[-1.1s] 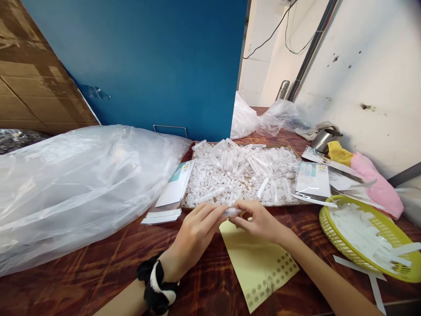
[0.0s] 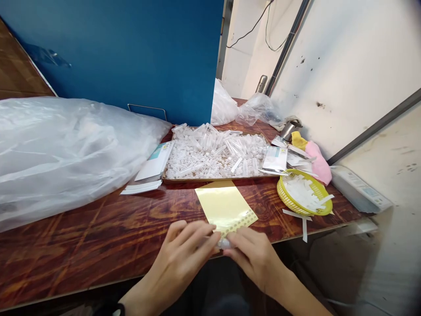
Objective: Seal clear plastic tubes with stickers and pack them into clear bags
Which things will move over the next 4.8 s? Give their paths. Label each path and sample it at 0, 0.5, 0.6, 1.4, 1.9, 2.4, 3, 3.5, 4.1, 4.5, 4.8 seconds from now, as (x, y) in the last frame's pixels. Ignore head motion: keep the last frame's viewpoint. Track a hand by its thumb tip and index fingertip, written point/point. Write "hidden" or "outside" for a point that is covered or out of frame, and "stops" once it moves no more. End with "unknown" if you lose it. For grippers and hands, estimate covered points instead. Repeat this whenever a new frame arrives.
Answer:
clear plastic tube: (223, 242) (212, 201) (209, 201) (213, 205) (213, 206) (219, 207) (217, 207) (221, 211) (221, 211) (246, 188) (242, 185)
left hand: (212, 246)/(221, 236) (209, 207)/(210, 199) (209, 207)/(209, 200) (211, 210)/(212, 201) (212, 210)/(213, 203) (214, 213)/(216, 207) (216, 214)/(219, 205) (215, 214)/(220, 213) (214, 215)/(221, 213) (199, 173)/(200, 165) (201, 168)/(203, 165)
right hand: (228, 245)/(227, 244) (248, 212)/(244, 216) (248, 211)/(244, 215) (249, 215)/(243, 217) (249, 218)/(241, 214) (247, 212)/(247, 218) (246, 204)/(246, 211) (229, 201)/(231, 209) (230, 202)/(228, 210) (248, 193)/(244, 197) (239, 193)/(235, 191)

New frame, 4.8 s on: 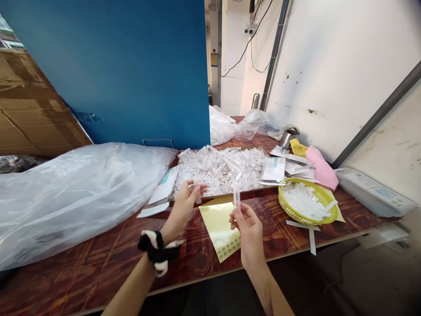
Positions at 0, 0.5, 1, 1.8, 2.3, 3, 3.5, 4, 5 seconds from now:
clear plastic tube: (237, 200) (216, 243) (232, 239) (236, 234) (229, 244) (213, 231) hidden hidden hidden
clear plastic tube: (197, 192) (208, 247) (225, 245) (230, 241) (228, 248) (209, 235) hidden hidden hidden
clear bag with teal and white card: (164, 187) (164, 187) (164, 187) (184, 235) (200, 225) (214, 219) (216, 215) (218, 211) (279, 157)
left hand: (201, 188)/(204, 185) (209, 227)/(217, 221) (174, 226)/(169, 207) (178, 257)/(188, 244) (213, 241)/(215, 227) (227, 242)/(228, 226) (208, 239)/(200, 216) (217, 205)/(214, 203) (194, 190)/(196, 179)
right hand: (234, 208)/(232, 206) (216, 251)/(222, 230) (231, 238)/(231, 239) (236, 233)/(236, 232) (222, 244)/(223, 244) (220, 246)/(215, 224) unknown

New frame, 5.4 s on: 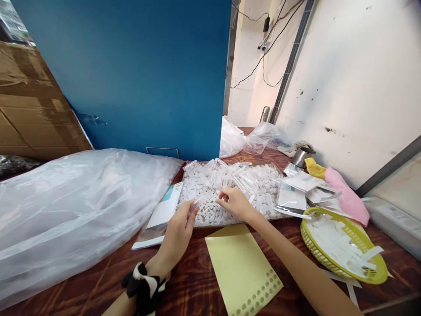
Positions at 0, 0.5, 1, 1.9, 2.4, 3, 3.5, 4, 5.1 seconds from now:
clear plastic tube: hidden hidden hidden hidden (238, 183) (217, 216) (216, 224) (215, 227) (212, 230)
left hand: (197, 209)/(200, 204) (209, 222)/(213, 211) (209, 226)/(213, 216) (209, 229)/(211, 219) (209, 228)/(212, 219) (209, 226)/(212, 217) (211, 228)/(216, 217) (210, 230)/(213, 226) (210, 236)/(213, 234)
right hand: (217, 199)/(220, 201) (222, 203)/(224, 207) (224, 216)/(218, 220) (239, 195)/(238, 195) (241, 193)/(238, 194) (223, 209)/(223, 211) (219, 220)/(224, 229) (216, 228)/(218, 227) (214, 231)/(221, 242)

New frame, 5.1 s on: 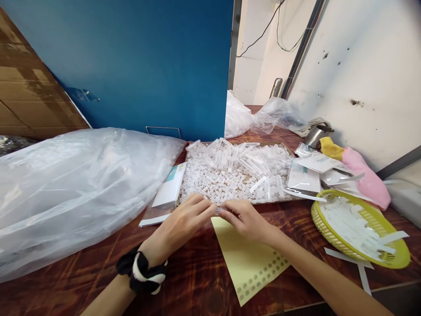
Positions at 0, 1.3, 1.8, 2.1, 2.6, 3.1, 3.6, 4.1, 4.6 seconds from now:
clear plastic tube: (218, 211) hidden hidden (198, 191) stops
clear plastic tube: hidden hidden hidden hidden hidden (237, 158) (224, 198) (224, 208) (221, 210)
left hand: (215, 217)/(218, 215) (221, 196)/(224, 189) (220, 203)/(223, 196) (218, 203)/(222, 196) (218, 205)/(222, 198) (218, 205)/(221, 197) (217, 202)/(222, 194) (217, 213)/(221, 211) (215, 217)/(218, 218)
right hand: (220, 211)/(227, 222) (241, 185)/(240, 188) (232, 187)/(234, 191) (231, 196)/(229, 201) (232, 191)/(232, 199) (236, 164)/(234, 165) (227, 200)/(225, 196) (227, 204)/(229, 215) (222, 210)/(228, 216)

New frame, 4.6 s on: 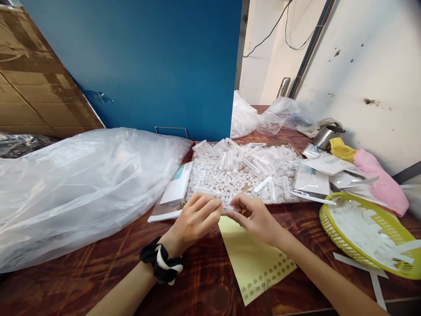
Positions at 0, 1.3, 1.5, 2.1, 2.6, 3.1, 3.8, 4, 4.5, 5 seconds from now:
clear plastic tube: (226, 209) (242, 214) (251, 224) (253, 228) (254, 232) (254, 234) (254, 235) (254, 236) (253, 234) (255, 241)
left hand: (220, 215)/(223, 217) (234, 222)/(233, 218) (242, 229)/(243, 220) (246, 233)/(251, 227) (246, 236)/(252, 230) (247, 237)/(252, 232) (248, 239)/(252, 233) (248, 240)/(252, 233) (246, 240)/(251, 231) (250, 242)/(250, 245)
right hand: (227, 209)/(233, 215) (285, 245)/(283, 252) (288, 250)/(283, 256) (292, 258)/(282, 248) (290, 261)/(280, 257) (287, 257)/(284, 262) (286, 255)/(282, 260) (284, 252)/(283, 260) (287, 256)/(287, 263) (264, 238)/(266, 246)

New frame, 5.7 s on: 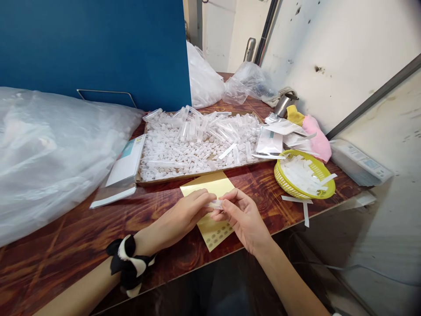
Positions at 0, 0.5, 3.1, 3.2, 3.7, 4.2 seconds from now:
clear plastic tube: (162, 163) hidden hidden (228, 207) (208, 220) (205, 217)
clear plastic tube: (216, 205) (243, 182) hidden (231, 211) (206, 234) (204, 226)
clear bag with teal and white card: (125, 163) (125, 163) (150, 197) (150, 194) (169, 206) (179, 201)
left hand: (211, 206)/(217, 207) (180, 165)/(182, 163) (183, 220)/(182, 225) (176, 211)/(184, 211) (178, 214)/(177, 231) (191, 212)/(189, 231)
right hand: (224, 199)/(223, 202) (246, 189)/(243, 189) unknown

